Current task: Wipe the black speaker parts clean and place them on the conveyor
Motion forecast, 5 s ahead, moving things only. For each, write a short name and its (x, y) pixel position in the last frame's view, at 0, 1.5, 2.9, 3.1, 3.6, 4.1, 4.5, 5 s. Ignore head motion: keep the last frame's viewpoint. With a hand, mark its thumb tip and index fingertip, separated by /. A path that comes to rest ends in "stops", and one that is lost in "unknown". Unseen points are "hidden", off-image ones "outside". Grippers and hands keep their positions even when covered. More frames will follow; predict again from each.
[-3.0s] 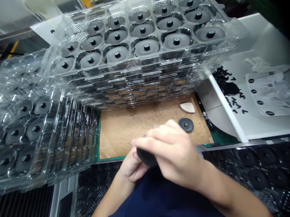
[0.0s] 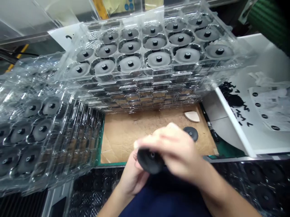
black speaker part: hidden hidden (154, 173) (148, 163) (149, 150) (146, 155) (149, 154) (149, 141)
white wedge sponge: hidden hidden hidden (170, 145) (170, 134) (152, 170) (186, 152) (176, 150)
right hand: (156, 145)/(140, 147) (158, 154)/(141, 157) (161, 161)/(142, 163) (173, 145)/(162, 143) (170, 143)/(162, 133) (157, 168)/(144, 166) (184, 149)/(178, 144) (176, 147)/(170, 143)

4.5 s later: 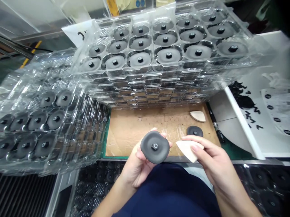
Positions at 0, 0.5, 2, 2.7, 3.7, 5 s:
black speaker part: (155, 147) (153, 137) (150, 149) (157, 163) (171, 152) hidden
white wedge sponge: (189, 150) (180, 148) (163, 133) stops
left hand: (144, 153)/(155, 132) (147, 136)/(150, 129) (158, 164)/(133, 132) (164, 182)/(152, 128) (173, 163)/(156, 125) unknown
right hand: (189, 146)/(182, 141) (180, 144)/(174, 141) (168, 138)/(163, 134) (163, 171)/(159, 160) (187, 172)/(178, 152) unknown

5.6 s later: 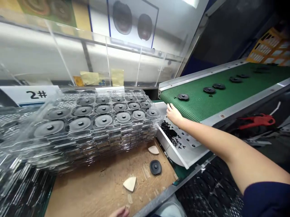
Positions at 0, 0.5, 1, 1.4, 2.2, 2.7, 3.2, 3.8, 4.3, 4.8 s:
white wedge sponge: (130, 184) (130, 184) (130, 184) (130, 184) (130, 186) (126, 178) (133, 210) (131, 203) (135, 191) (121, 208)
black speaker part: hidden (141, 203) (117, 202) (105, 204) (107, 202) (117, 193) (122, 200) (118, 193) (106, 191) (108, 197)
black speaker part: (183, 96) (183, 96) (180, 93) (178, 90) (138, 161) stops
right hand: (162, 118)/(161, 114) outside/(117, 200) (161, 98)/(160, 89) (169, 90)/(176, 87) (132, 186)/(129, 177) (128, 181)/(120, 175) (131, 204)/(121, 208) (132, 194)/(124, 195) (131, 196)/(132, 186) (125, 201)/(115, 199)

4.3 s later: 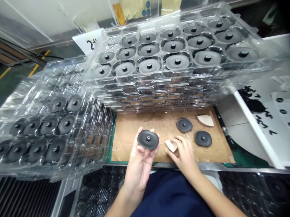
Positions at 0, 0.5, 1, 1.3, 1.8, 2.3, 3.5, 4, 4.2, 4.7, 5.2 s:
white wedge sponge: (171, 145) (163, 162) (165, 164) (165, 167) (167, 146) (177, 155) (170, 163) (185, 142) (177, 149) (182, 144) (192, 183)
black speaker part: (148, 140) (150, 149) (150, 151) (151, 151) (155, 154) (147, 141) hidden (168, 173) (167, 167) (166, 158) (166, 159)
left hand: (140, 143)/(143, 130) (155, 160)/(141, 135) (149, 166)/(140, 138) (151, 166)/(141, 138) (153, 168)/(144, 138) (140, 148)/(141, 132) unknown
right hand: (168, 148)/(169, 141) (168, 160)/(158, 154) (168, 164)/(158, 157) (167, 166)/(157, 161) (173, 155)/(161, 145) (180, 156)/(171, 151) (181, 163)/(167, 160) (180, 143)/(171, 133) (175, 147)/(170, 142) (181, 143)/(177, 140) (190, 174)/(180, 170)

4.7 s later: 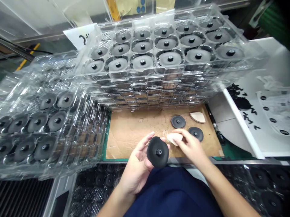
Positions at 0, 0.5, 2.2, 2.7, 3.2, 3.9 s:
white wedge sponge: (174, 139) (182, 173) (165, 134) (170, 143) (160, 133) (152, 167)
black speaker part: (158, 152) (158, 153) (162, 175) (163, 163) (155, 155) (144, 148)
left hand: (152, 162)/(153, 135) (147, 151)/(160, 139) (159, 165)/(174, 155) (164, 162)/(170, 152) (152, 171)/(149, 139) (147, 153)/(142, 133)
right hand: (174, 139)/(171, 136) (181, 166)/(172, 163) (171, 135)/(160, 134) (176, 146)/(163, 140) (167, 137)/(154, 138) (148, 163)/(138, 161)

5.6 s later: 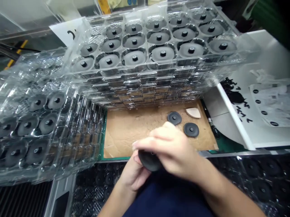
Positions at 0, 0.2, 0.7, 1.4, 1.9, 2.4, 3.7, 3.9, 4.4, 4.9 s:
white wedge sponge: hidden (163, 139) (139, 155) (161, 146) (143, 142) (150, 162) (145, 160) (159, 155) (174, 139) (138, 142)
black speaker part: (150, 158) (142, 151) (147, 156) (145, 139) (149, 149) (145, 145) (146, 149) (151, 145) (148, 150) (142, 153)
left hand: (144, 148)/(154, 142) (132, 158)/(143, 137) (140, 156)/(146, 136) (138, 142)/(141, 127) (146, 147)/(147, 135) (144, 145)/(141, 128) (149, 147)/(147, 131) (145, 145)/(151, 133) (138, 155)/(146, 135) (148, 151)/(151, 137)
right hand: (153, 145)/(140, 146) (164, 139)/(157, 137) (166, 151)/(150, 148) (164, 141)/(160, 139) (145, 147)/(135, 144) (159, 156)/(148, 149) (152, 154)/(141, 150) (165, 154)/(154, 153) (174, 137)/(169, 133) (146, 151)/(137, 145)

